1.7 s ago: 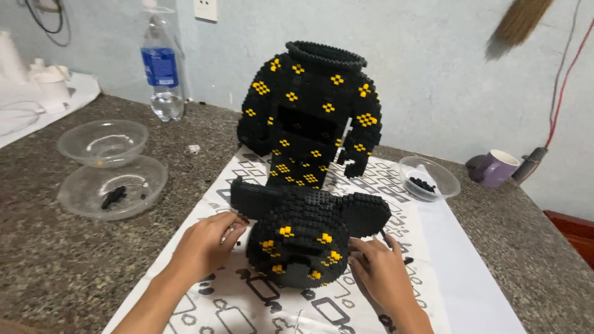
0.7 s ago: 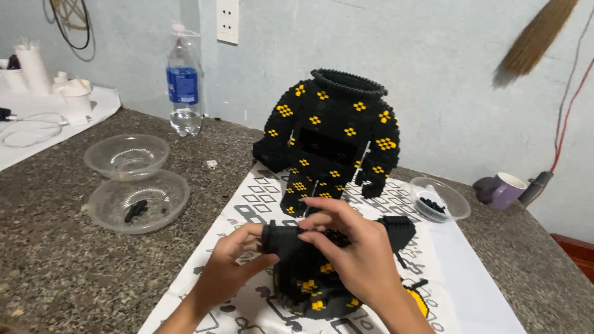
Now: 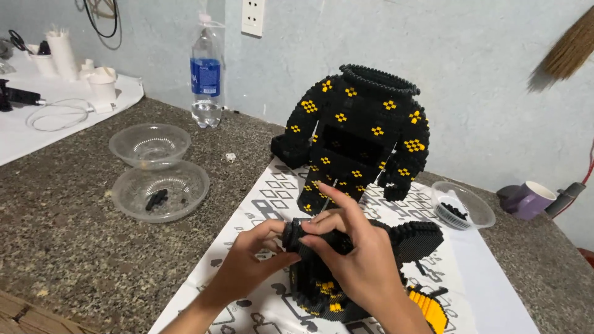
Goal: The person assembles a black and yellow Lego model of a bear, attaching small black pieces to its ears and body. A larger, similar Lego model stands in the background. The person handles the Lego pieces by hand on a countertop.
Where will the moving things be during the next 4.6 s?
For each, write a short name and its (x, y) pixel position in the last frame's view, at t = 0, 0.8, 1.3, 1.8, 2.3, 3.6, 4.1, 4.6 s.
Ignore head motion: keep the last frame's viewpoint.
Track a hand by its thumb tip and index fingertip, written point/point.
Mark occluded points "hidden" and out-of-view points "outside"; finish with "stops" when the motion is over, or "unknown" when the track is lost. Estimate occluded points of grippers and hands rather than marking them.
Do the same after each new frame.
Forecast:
black and yellow Lego bear head: (332, 274) (349, 265) (325, 253) (328, 270) (336, 274) (345, 275) stops
left hand: (298, 256)/(300, 237) (308, 283)/(297, 268) (370, 324)/(368, 309) (290, 271)/(291, 267) (275, 267)/(278, 249) (464, 251)/(461, 258) stops
right hand: (305, 240)/(321, 184) (338, 313)/(421, 258) (371, 275)/(395, 227) (414, 288)/(406, 251) (416, 270)/(417, 277) (441, 269)/(433, 244) stops

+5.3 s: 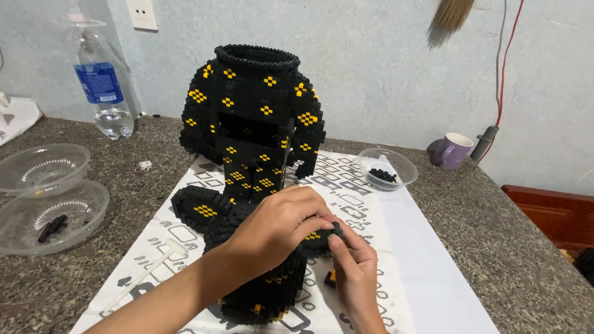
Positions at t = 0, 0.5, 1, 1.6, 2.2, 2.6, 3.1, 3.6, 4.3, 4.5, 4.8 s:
black and yellow Lego bear head: (258, 264) (258, 264) (258, 264) (254, 265) (251, 264) (251, 260) (242, 265) stops
small clump of black Lego bricks: hidden hidden hidden hidden hidden hidden (336, 256) (337, 270) (337, 268) (338, 268) (344, 266)
left hand: (327, 219)/(327, 225) (330, 219)/(330, 224) (325, 225)/(333, 221) (298, 230)/(339, 210) (296, 234)/(289, 213) (296, 226)/(287, 207) (293, 231)/(286, 211) (333, 283)/(337, 261) (333, 280)/(339, 259) (331, 278)/(337, 258) (339, 275)/(347, 259)
right hand: (331, 239)/(328, 215) (332, 238)/(329, 214) (332, 239)/(331, 214) (333, 239)/(329, 215) (337, 246)/(329, 227) (327, 247)/(325, 254) (345, 253)/(338, 257) (345, 261)/(346, 271) (346, 267)/(329, 255) (344, 276)/(332, 256) (349, 275)/(347, 261)

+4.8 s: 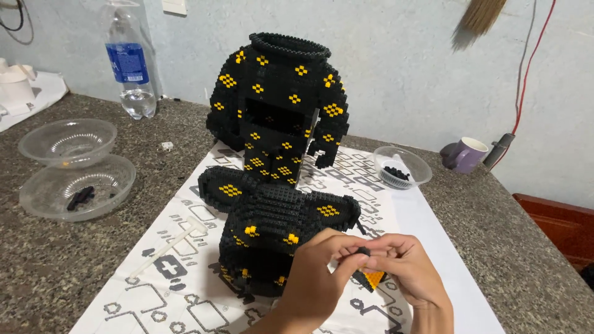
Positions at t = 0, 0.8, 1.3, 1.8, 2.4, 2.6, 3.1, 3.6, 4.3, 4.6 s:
small clump of black Lego bricks: (363, 251) (366, 245) (366, 244) (358, 247) (348, 251) hidden hidden hidden hidden (328, 261)
thin black Lego piece: hidden hidden hidden hidden hidden (330, 235) (340, 245) (345, 245) (353, 231) (356, 231)
left hand: (361, 257)/(370, 244) (360, 239)/(364, 236) (365, 252)/(370, 228) (351, 258)/(368, 241) (343, 252)/(358, 241) (333, 239)/(335, 231) (342, 254)/(339, 243) (353, 252)/(355, 241) (352, 230)/(360, 239) (353, 232)/(364, 229)
right hand: (365, 262)/(363, 249) (371, 247)/(364, 233) (375, 248)/(368, 229) (367, 252)/(358, 239) (352, 260)/(345, 247) (338, 250)/(330, 248) (366, 244)/(368, 225) (353, 248)/(364, 236) (358, 239)/(379, 239) (361, 237)/(374, 224)

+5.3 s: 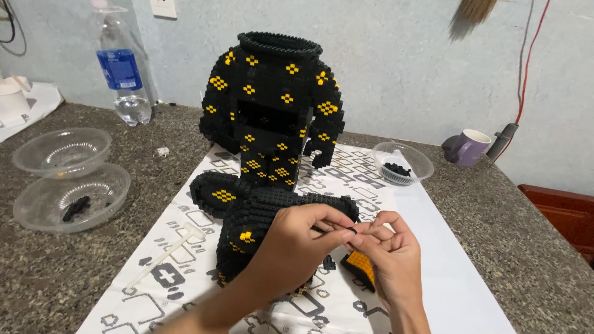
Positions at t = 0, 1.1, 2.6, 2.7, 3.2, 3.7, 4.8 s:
black and yellow Lego bear head: (262, 240) (262, 240) (262, 240) (262, 240) (262, 240) (264, 242) (273, 250)
left hand: (353, 232)/(353, 231) (338, 253)/(344, 257) (333, 183)/(346, 165) (332, 185)/(343, 167) (333, 187)/(346, 173) (341, 201)/(347, 195) (343, 216)/(344, 217)
right hand: (353, 237)/(375, 227) (353, 245)/(357, 231) (339, 236)/(348, 240) (333, 238)/(335, 238) (328, 240)/(333, 249) (363, 214)/(354, 190) (334, 242)/(334, 221)

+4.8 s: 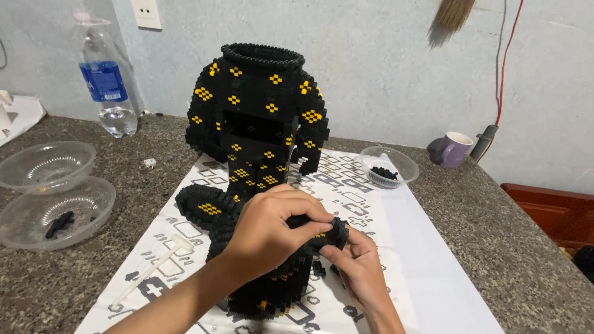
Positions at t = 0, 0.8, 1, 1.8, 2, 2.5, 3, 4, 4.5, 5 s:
black and yellow Lego bear head: (260, 260) (261, 260) (259, 263) (249, 254) (249, 254) (249, 254) (249, 254) (256, 256) (253, 259) (254, 263)
left hand: (328, 223)/(329, 224) (321, 223)/(331, 225) (319, 225)/(330, 222) (297, 200)/(304, 193) (291, 209)/(298, 200) (342, 251)/(346, 250) (325, 223)/(334, 228) (322, 206)/(331, 202) (321, 219)/(328, 216) (322, 225)/(330, 223)
right hand: (322, 249)/(322, 227) (321, 249)/(320, 230) (322, 246)/(320, 229) (317, 254)/(309, 249) (347, 226)/(347, 215) (353, 230)/(353, 222) (361, 218)/(355, 209) (323, 231)/(326, 211) (325, 242)/(328, 220) (324, 246)/(327, 223)

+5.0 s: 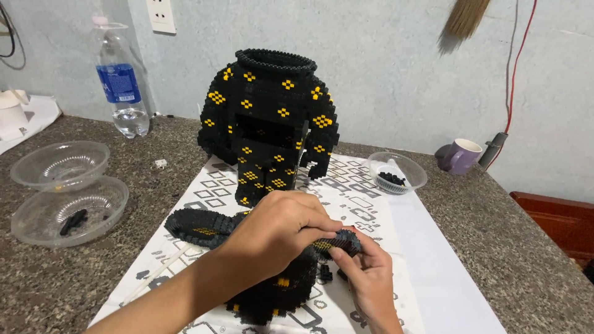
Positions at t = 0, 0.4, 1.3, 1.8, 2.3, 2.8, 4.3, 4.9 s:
left hand: (334, 230)/(341, 228) (337, 233)/(343, 233) (338, 233)/(337, 233) (336, 232)/(335, 235) (338, 230)/(337, 233) (335, 230)/(335, 231) stops
right hand: (334, 250)/(336, 228) (333, 251)/(336, 229) (331, 250)/(331, 229) (331, 251)/(330, 231) (330, 250)/(331, 229) (329, 250)/(327, 236) stops

